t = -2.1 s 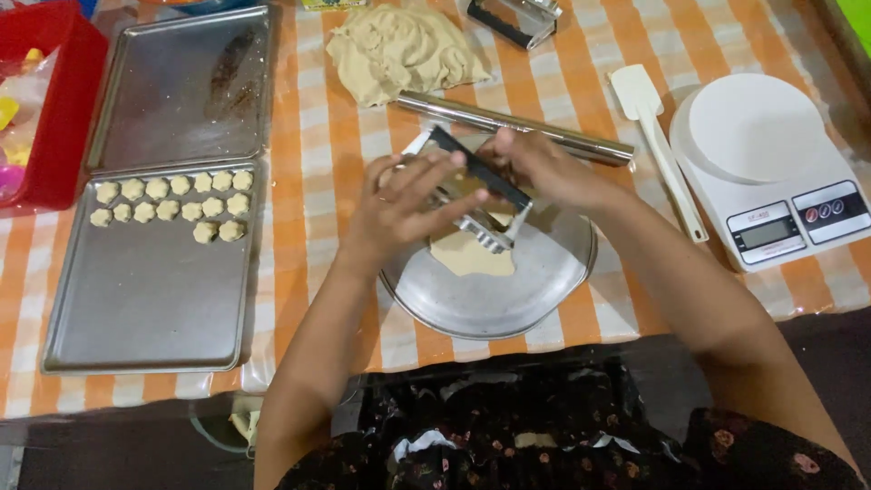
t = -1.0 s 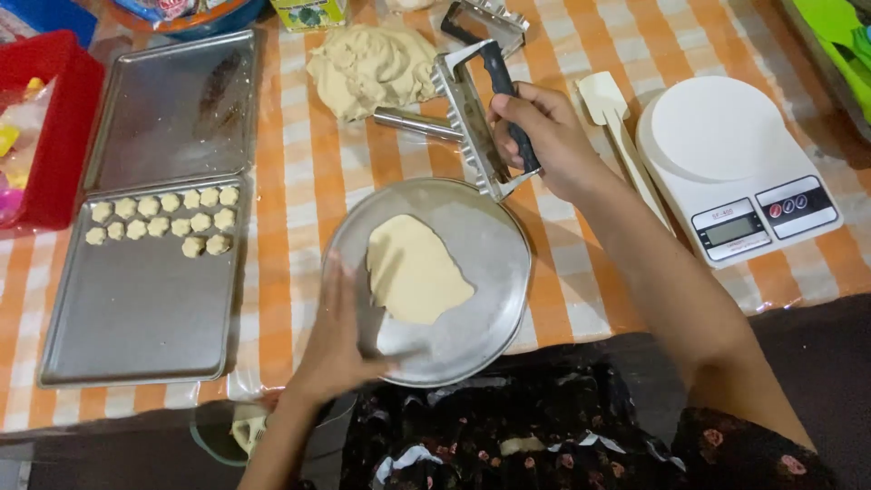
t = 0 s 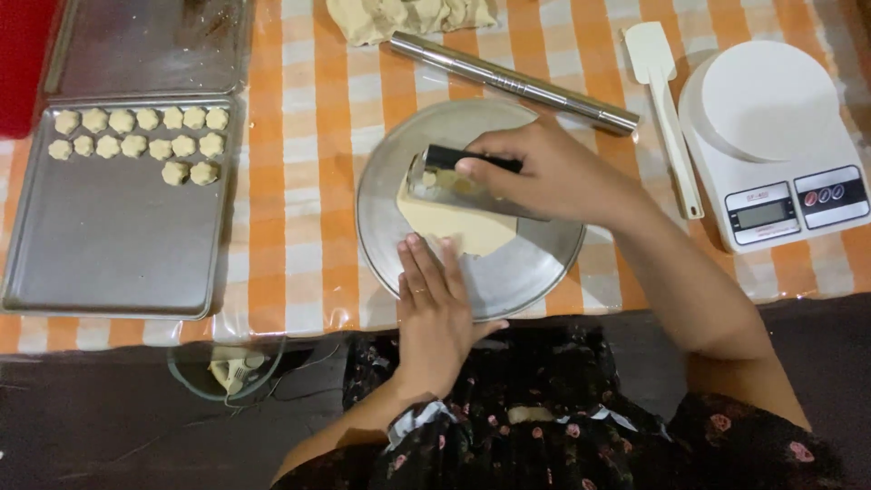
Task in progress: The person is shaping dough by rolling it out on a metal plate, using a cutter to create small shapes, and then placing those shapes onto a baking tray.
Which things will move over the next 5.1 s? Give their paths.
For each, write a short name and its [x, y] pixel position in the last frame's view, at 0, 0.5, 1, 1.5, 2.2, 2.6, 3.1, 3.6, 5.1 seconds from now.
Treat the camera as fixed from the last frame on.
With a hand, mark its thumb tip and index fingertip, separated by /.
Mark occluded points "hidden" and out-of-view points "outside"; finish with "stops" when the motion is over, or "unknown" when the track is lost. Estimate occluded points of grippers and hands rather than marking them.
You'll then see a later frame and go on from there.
metal cookie cutter with black handle: [474, 184] [468, 197] [463, 200] [462, 198] [456, 203] [480, 214] [473, 213] [472, 214] [453, 225]
left hand: [505, 331]/[443, 241] [526, 319]/[473, 230] [522, 318]/[469, 232] [524, 318]/[470, 231] [512, 320]/[473, 239] [429, 138]/[457, 94] [453, 130]/[470, 126] [455, 136]/[468, 131] [323, 88]/[334, 68]
right hand: [473, 173]/[463, 176] [457, 182]/[453, 192] [453, 191]/[458, 201] [456, 187]/[464, 202] [446, 195]/[454, 200] [462, 126]/[478, 158] [469, 135]/[465, 140] [467, 145]/[464, 146] [349, 229]/[331, 145]

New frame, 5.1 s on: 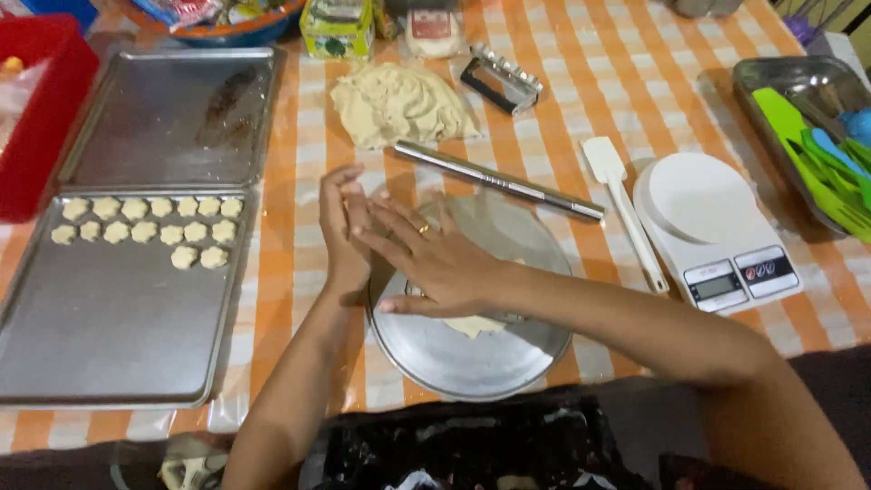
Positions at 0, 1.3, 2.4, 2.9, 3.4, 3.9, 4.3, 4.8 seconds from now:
metal cookie cutter with black handle: [465, 302] [482, 304] [483, 307] [494, 305] [495, 298] [490, 297] stops
rolled-out sheet of dough: [471, 318] [471, 318] [471, 318] [471, 318] [471, 318] [471, 318] [471, 318] [402, 211]
left hand: [351, 186]/[359, 170] [500, 208]/[495, 178] [526, 213]/[497, 183] [541, 227]/[513, 200] [536, 222]/[511, 198] [533, 222]/[508, 199] [469, 173]/[467, 157] [484, 202]/[468, 164]
right hand: [374, 309]/[356, 234] [444, 205]/[432, 184] [467, 255]/[464, 241] [465, 260]/[466, 245] [461, 262]/[467, 251] [457, 275]/[468, 265] [437, 267]/[450, 257] [437, 195]/[436, 202]

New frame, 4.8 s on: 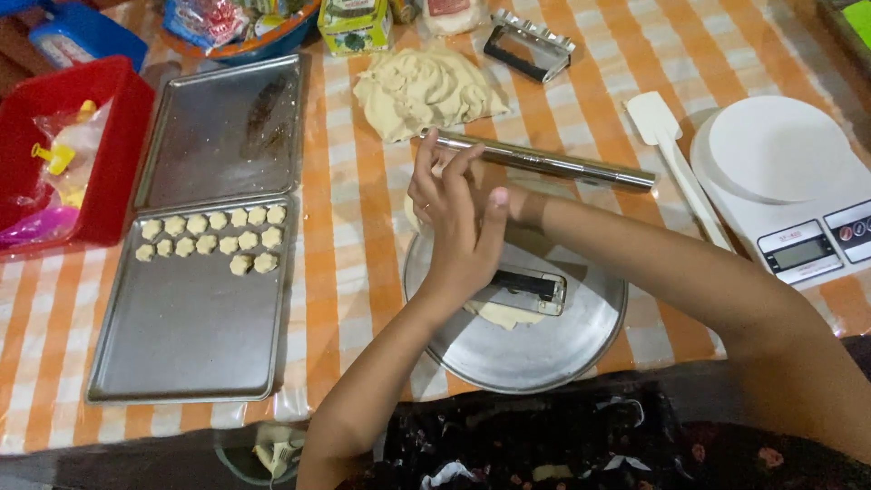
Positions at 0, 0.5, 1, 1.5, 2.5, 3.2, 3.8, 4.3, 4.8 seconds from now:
rolled-out sheet of dough: [419, 207] [557, 142] [630, 203] [611, 238] stops
small dough scrap: hidden [503, 321] [503, 321] [503, 321] [481, 326] [491, 329] [495, 324] [494, 327] [474, 329]
left hand: [500, 190]/[483, 151] [476, 183]/[481, 161] [491, 187]/[490, 169] [529, 223]/[531, 208] [525, 230]/[527, 208] [530, 228]/[526, 206] stops
right hand: [457, 185]/[459, 191] [560, 121]/[554, 111] [622, 182]/[607, 165] [571, 303]/[572, 273] [524, 304]/[510, 318] [539, 350]/[529, 347] [541, 365]/[513, 356] [519, 386]/[512, 357] [488, 403]/[474, 388]

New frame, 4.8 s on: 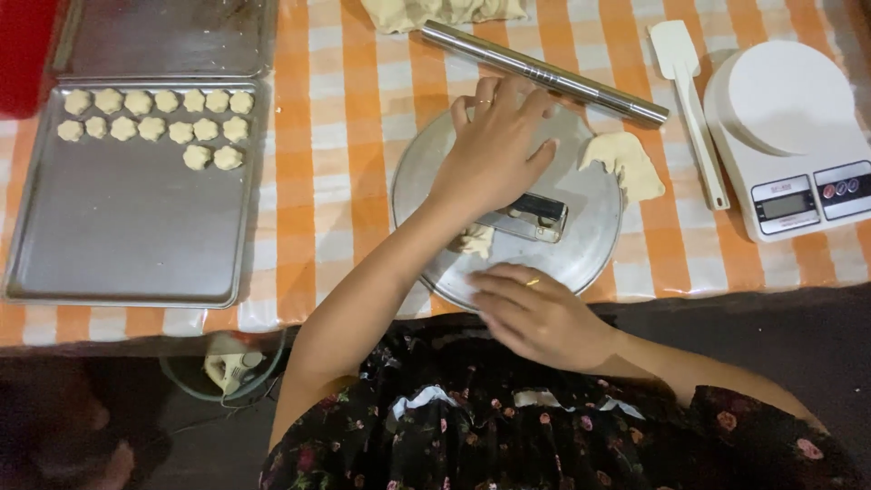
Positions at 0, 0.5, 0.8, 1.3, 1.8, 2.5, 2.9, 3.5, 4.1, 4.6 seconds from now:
metal cookie cutter with black handle: [517, 215] [514, 217] [513, 215] [506, 212] [502, 212] [514, 208] [522, 211] [495, 161] [377, 68] [366, 90]
rolled-out sheet of dough: [623, 162] [623, 162] [623, 162] [623, 162] [623, 162] [623, 162] [623, 162] [621, 151] [811, 85] [798, 75]
small dough scrap: [474, 241] [461, 239] [448, 236] hidden hidden [568, 252] [631, 165] [637, 155] hidden hidden
left hand: [551, 141]/[547, 114] [551, 141]/[543, 119] [541, 135]/[547, 123] [534, 108]/[542, 118] [530, 107]/[537, 116] [547, 128]/[553, 124] [561, 217]/[538, 188] [534, 173]/[487, 143] [412, 50]/[361, 67] [393, 87]/[362, 90]
right hand: [480, 316]/[468, 300] [450, 318]/[451, 261] [454, 316]/[445, 283] [421, 298]/[420, 246] [409, 295]/[396, 245] [574, 273]/[595, 251] [642, 152]/[643, 149] [619, 175]/[639, 126] [807, 85]/[839, 64] [784, 88]/[802, 49]

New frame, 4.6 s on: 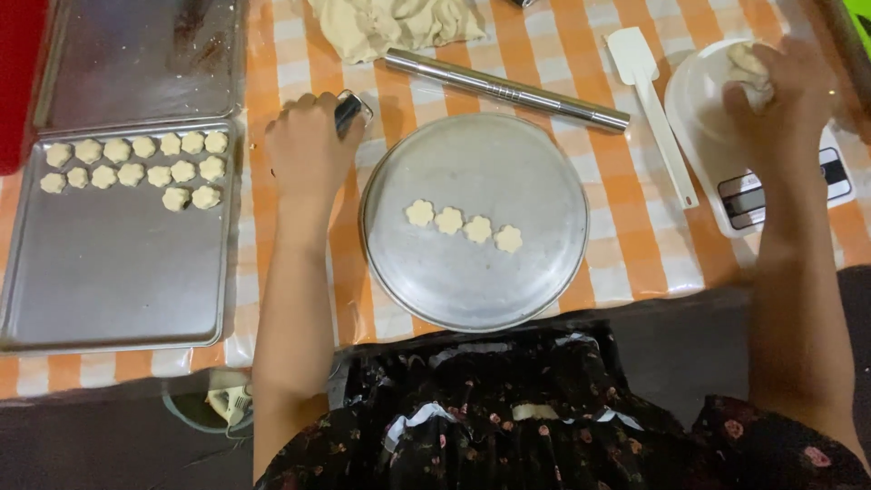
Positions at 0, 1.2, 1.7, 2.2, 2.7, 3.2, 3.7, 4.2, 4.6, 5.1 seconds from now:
metal cookie cutter with black handle: [333, 122] [343, 160] stops
flower-shaped dough cookie: [421, 212] [418, 213] [418, 217] [417, 219] [414, 214] [133, 201] [137, 200] stops
left hand: [359, 117]/[329, 123] [419, 236]/[422, 207] [419, 231]/[415, 214] [409, 223]/[417, 212] [416, 217]/[426, 202] [141, 190]/[129, 186] [129, 197]/[130, 195] [102, 190]/[106, 192] [427, 238]/[441, 191] [445, 244]/[453, 218]
right hand: [738, 88]/[750, 50] [519, 152]/[519, 113] [522, 149]/[523, 115] [524, 150]/[524, 117] [521, 149]/[524, 126] [514, 156]/[522, 145] [520, 158]/[513, 137] [508, 159]/[515, 143] [510, 177]/[507, 160] [509, 178]/[509, 163]

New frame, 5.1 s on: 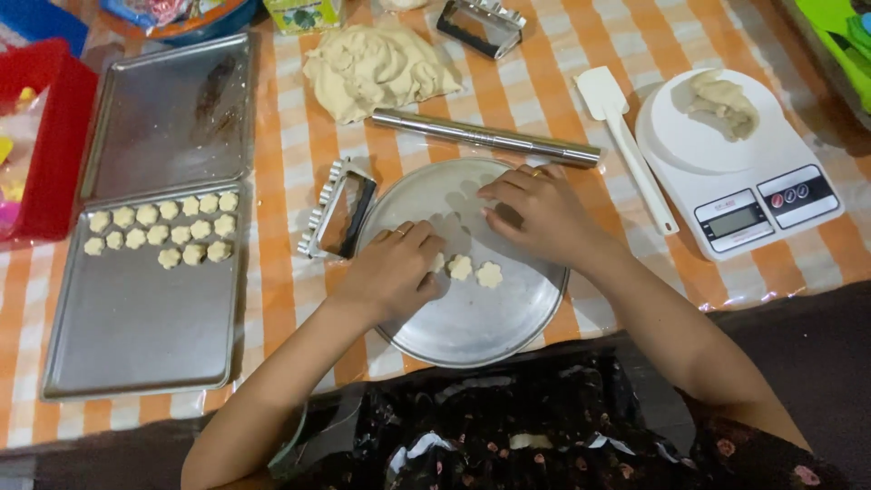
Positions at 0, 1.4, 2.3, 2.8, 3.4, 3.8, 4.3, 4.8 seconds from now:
flower-shaped dough cookie: [435, 261] [421, 274] [398, 255] [217, 240] [132, 264] [137, 260] [129, 266] [129, 266]
left hand: [430, 277]/[438, 253] [414, 280]/[423, 278] [399, 261]/[406, 246] [211, 245]/[206, 222] [140, 262]/[126, 254] [144, 257]/[139, 250] [205, 230]/[200, 212] [446, 297]/[453, 262]
right hand: [482, 213]/[483, 199] [485, 226]/[480, 209] [485, 223]/[480, 210] [484, 224]/[477, 209] [484, 223]/[475, 208] [485, 226]/[476, 206] [478, 234]/[475, 215] [488, 310]/[470, 279]

